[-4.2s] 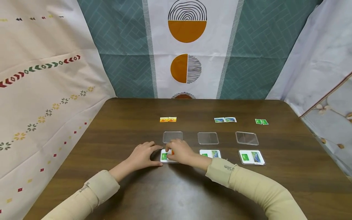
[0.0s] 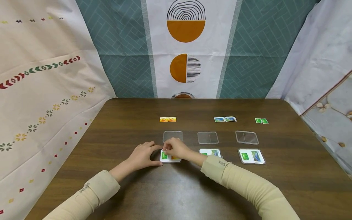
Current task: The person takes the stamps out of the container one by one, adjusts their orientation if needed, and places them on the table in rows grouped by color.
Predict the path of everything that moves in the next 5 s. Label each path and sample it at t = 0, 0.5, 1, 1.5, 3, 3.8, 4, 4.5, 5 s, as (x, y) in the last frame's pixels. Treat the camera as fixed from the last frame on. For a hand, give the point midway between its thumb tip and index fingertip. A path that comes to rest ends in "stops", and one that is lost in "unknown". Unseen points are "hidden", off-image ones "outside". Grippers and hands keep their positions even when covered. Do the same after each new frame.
green stamp: (164, 155) (166, 155) (168, 156) (171, 159) (195, 147) (214, 139) (219, 138) (231, 134) (238, 130)
right hand: (163, 153) (164, 152) (166, 152) (169, 156) (193, 144) (213, 136) (218, 135) (229, 131) (237, 128)

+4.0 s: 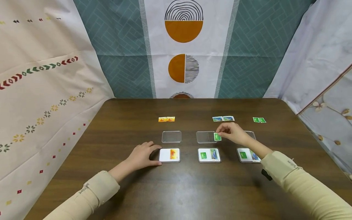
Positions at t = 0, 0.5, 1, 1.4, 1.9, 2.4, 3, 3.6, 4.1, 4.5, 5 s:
green stamp: (217, 137) (229, 133) (237, 129) (241, 127) (251, 120) (254, 120) (252, 119) stops
right hand: (216, 135) (227, 131) (235, 127) (240, 125) (250, 118) stops

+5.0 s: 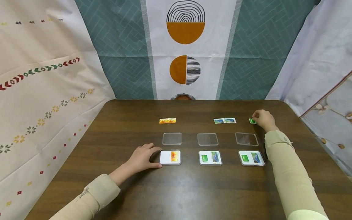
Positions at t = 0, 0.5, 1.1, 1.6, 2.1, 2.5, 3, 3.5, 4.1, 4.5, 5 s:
right hand: (252, 119) (257, 119) (258, 119) (259, 118) (252, 123) (246, 128) (232, 132) (221, 138) (204, 147) (194, 149) (184, 151)

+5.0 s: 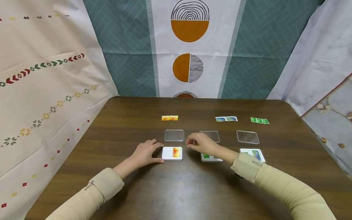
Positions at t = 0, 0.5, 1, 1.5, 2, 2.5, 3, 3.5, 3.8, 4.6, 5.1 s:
right hand: (186, 147) (180, 149) (178, 151) (177, 152) (177, 151) (178, 151) (177, 151) (177, 150) (178, 150) (179, 148) (180, 146)

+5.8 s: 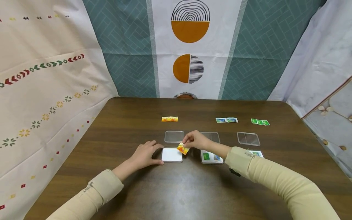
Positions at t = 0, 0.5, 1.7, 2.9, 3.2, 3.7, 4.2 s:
orange and yellow stamp: (183, 149) (186, 140) (183, 123) (183, 122) (183, 120) stops
right hand: (182, 146) (184, 138) (181, 121) (181, 120) (182, 118) stops

